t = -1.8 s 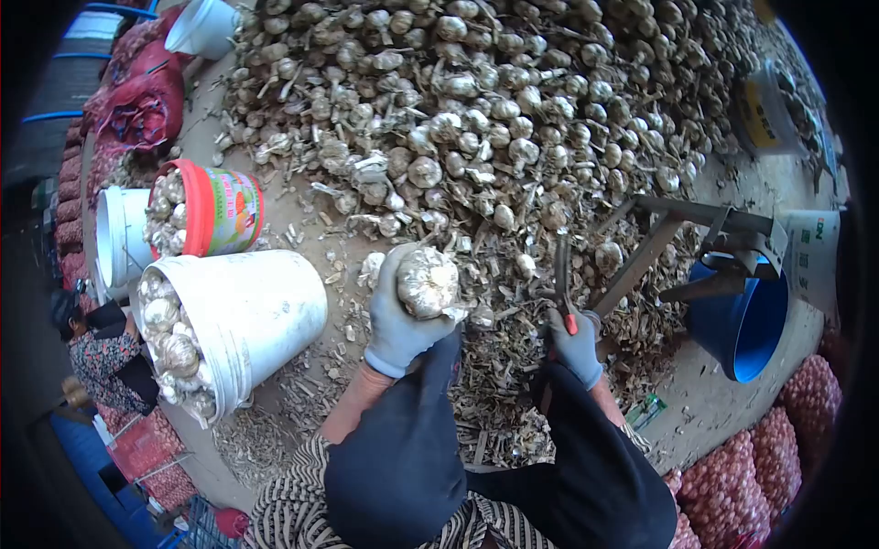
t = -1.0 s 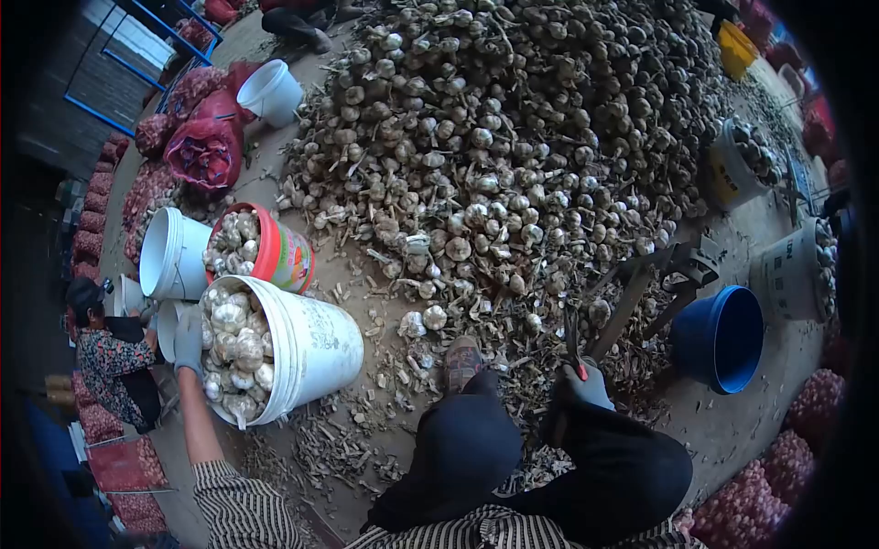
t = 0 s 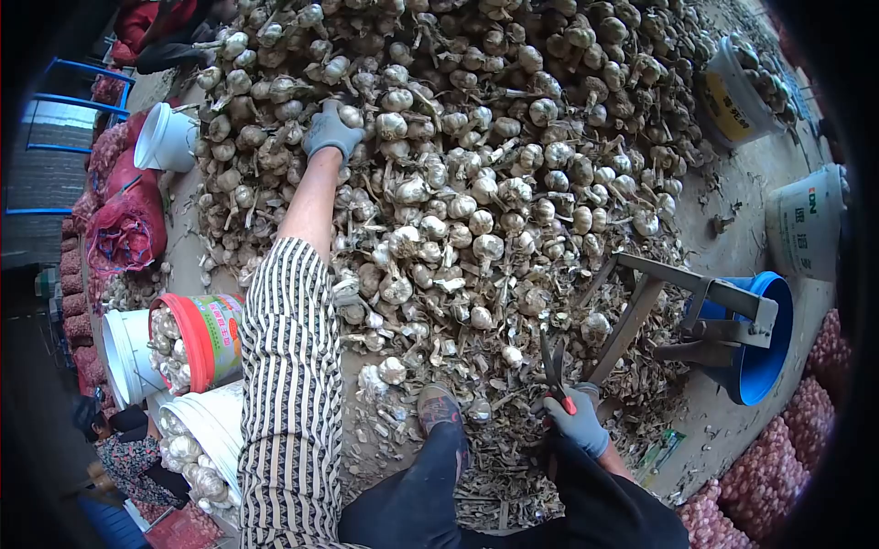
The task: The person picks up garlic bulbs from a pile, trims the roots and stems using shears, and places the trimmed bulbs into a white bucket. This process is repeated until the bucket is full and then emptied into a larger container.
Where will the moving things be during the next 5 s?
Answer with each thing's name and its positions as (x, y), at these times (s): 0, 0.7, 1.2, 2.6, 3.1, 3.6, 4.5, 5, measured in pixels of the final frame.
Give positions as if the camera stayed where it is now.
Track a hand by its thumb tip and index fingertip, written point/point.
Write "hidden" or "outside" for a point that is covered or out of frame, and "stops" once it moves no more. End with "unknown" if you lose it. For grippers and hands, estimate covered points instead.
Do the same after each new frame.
red-handled shears: (559, 386) (531, 400) (528, 401) (541, 382) (551, 391) (527, 401) (533, 410) (541, 404)
garlic bulb: (350, 117) (484, 390) (480, 393) hidden hidden (448, 394) (473, 415) (467, 414)
garlic bulb: hidden hidden hidden hidden (426, 284) (474, 386) (499, 402) (487, 410)
left hand: (362, 130)/(337, 104) (492, 413)/(475, 371) (487, 408)/(483, 380) (393, 215)/(400, 198) (427, 303)/(427, 279) (486, 409)/(473, 365) (505, 420)/(498, 387) (488, 427)/(493, 396)
right hand: (544, 402)/(543, 403) (549, 415)/(538, 373) (535, 415)/(527, 381) (533, 398)/(528, 400) (535, 401)/(544, 369) (540, 419)/(536, 382) (543, 418)/(541, 383) (541, 424)/(538, 393)

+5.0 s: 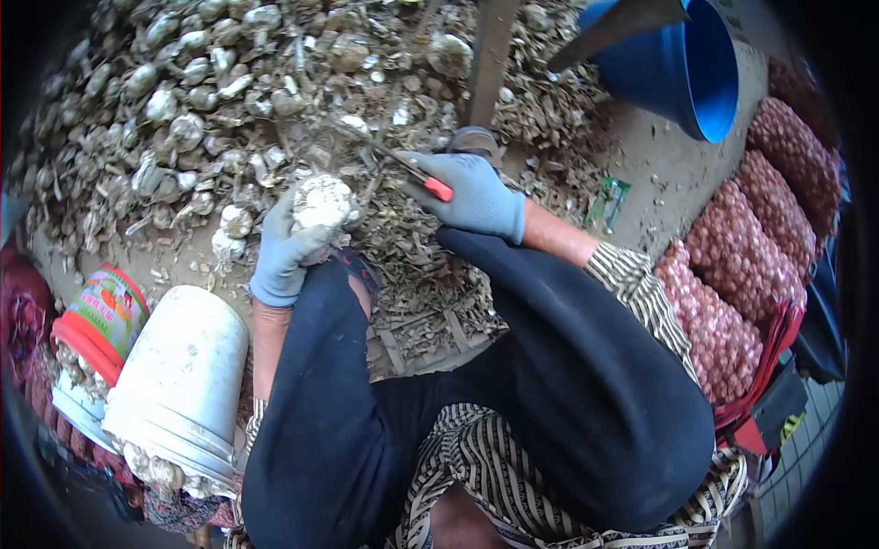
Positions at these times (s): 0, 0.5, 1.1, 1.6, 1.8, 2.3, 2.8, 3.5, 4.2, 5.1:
red-handled shears: (408, 167) (393, 185) (387, 171) (386, 193) (365, 188) (398, 164) (395, 165) (409, 158) (370, 182) (415, 161)
garlic bulb: (301, 223) (296, 225) (288, 216) (278, 250) (284, 265) (183, 542) hidden hidden hidden hidden
garlic bulb: (323, 203) (321, 202) (311, 190) (261, 201) (276, 214) (167, 529) hidden hidden hidden hidden
garlic bulb: hidden hidden hidden hidden hidden hidden hidden (187, 134) (243, 201) (191, 547)
left hand: (325, 225)/(329, 183) (342, 218)/(306, 188) (332, 203)/(301, 169) (222, 219)/(249, 162) (238, 232)/(265, 159) (173, 535)/(164, 537) (164, 498)/(153, 493) (208, 126)/(192, 124) (217, 211)/(244, 183) (185, 530)/outside
right hand: (421, 196)/(395, 155) (433, 202)/(390, 158) (414, 188)/(383, 150) (382, 218)/(403, 206) (368, 213)/(381, 205) (392, 189)/(394, 198) (395, 192)/(394, 199) (402, 183)/(405, 163) (371, 206)/(350, 157) (420, 190)/(413, 170)

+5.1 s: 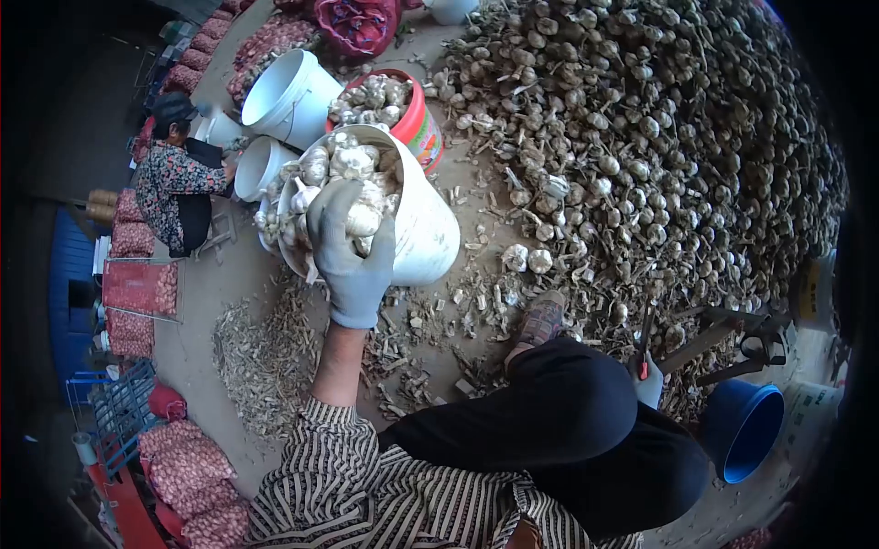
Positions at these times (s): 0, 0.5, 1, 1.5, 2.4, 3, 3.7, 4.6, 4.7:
red-handled shears: (643, 350) (650, 356) (641, 349) (634, 325) (628, 323) (627, 334) (647, 331) (627, 316) (632, 313)
garlic bulb: hidden hidden hidden (611, 290) (614, 287) (613, 298) (601, 288) (595, 281) (599, 292)
left hand: (382, 219)/(359, 186) (437, 162)/(436, 131) (601, 200)/(612, 181) (621, 301)/(605, 284) (609, 275)/(618, 289) (615, 311)/(617, 304) (616, 295)/(609, 291) (599, 268)/(616, 258) (603, 282)/(620, 271)
right hand: (632, 361)/(636, 353) (638, 360)/(636, 362) (629, 353)/(634, 348) (626, 330)/(633, 317) (625, 335)/(638, 308) (624, 347)/(633, 319) (637, 329)/(635, 321) (621, 321)/(619, 329) (624, 316)/(619, 319)

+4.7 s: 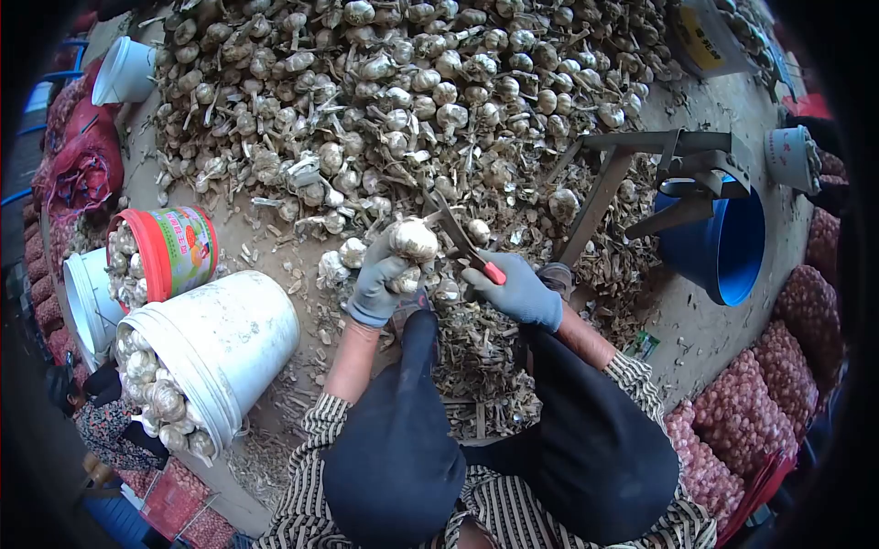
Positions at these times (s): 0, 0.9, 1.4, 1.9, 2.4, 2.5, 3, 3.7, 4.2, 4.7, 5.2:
red-handled shears: (474, 255) (389, 395) (366, 535) outside (367, 534) (366, 531) outside (653, 459) (596, 213) (481, 120) (472, 144)
garlic bulb: (405, 280) (350, 505) outside outside outside outside (229, 533) hidden hidden hidden hidden
garlic bulb: (413, 240) (289, 527) outside outside outside outside (194, 526) hidden hidden hidden hidden
left hand: (399, 269)/(417, 226) outside/(267, 503) outside outside outside outside (204, 532)/(177, 518) (184, 427)/(157, 416) (192, 421)/(158, 417) (176, 409)/(149, 401) (175, 453)/(144, 454)
right hand: (461, 274)/(464, 270) (401, 521)/(329, 508) outside outside outside outside outside outside (584, 256)/(587, 252) (463, 147)/(487, 110) (618, 306)/(620, 265)

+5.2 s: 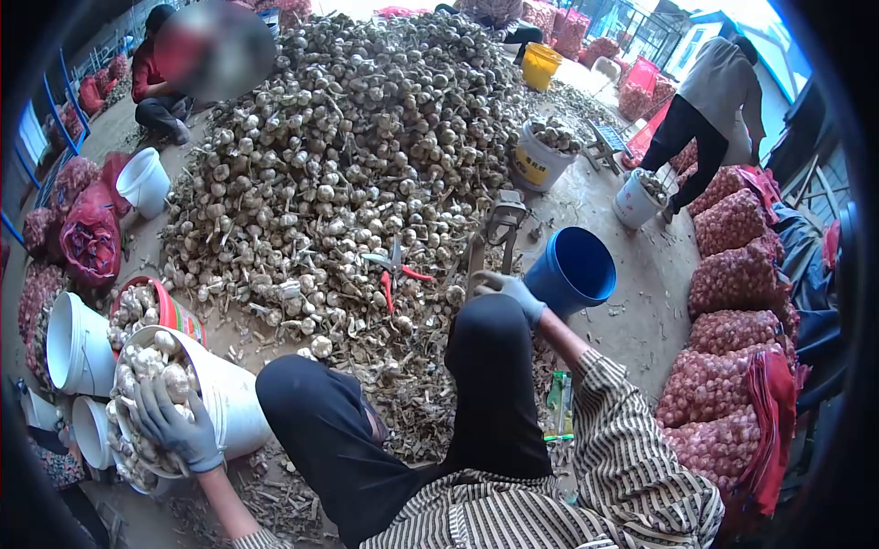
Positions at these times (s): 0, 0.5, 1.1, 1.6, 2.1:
right hand: (477, 287)/(473, 274) (396, 546)/(218, 424) (318, 247)/(255, 196) (341, 336)/(328, 323) (343, 340)/(326, 330)

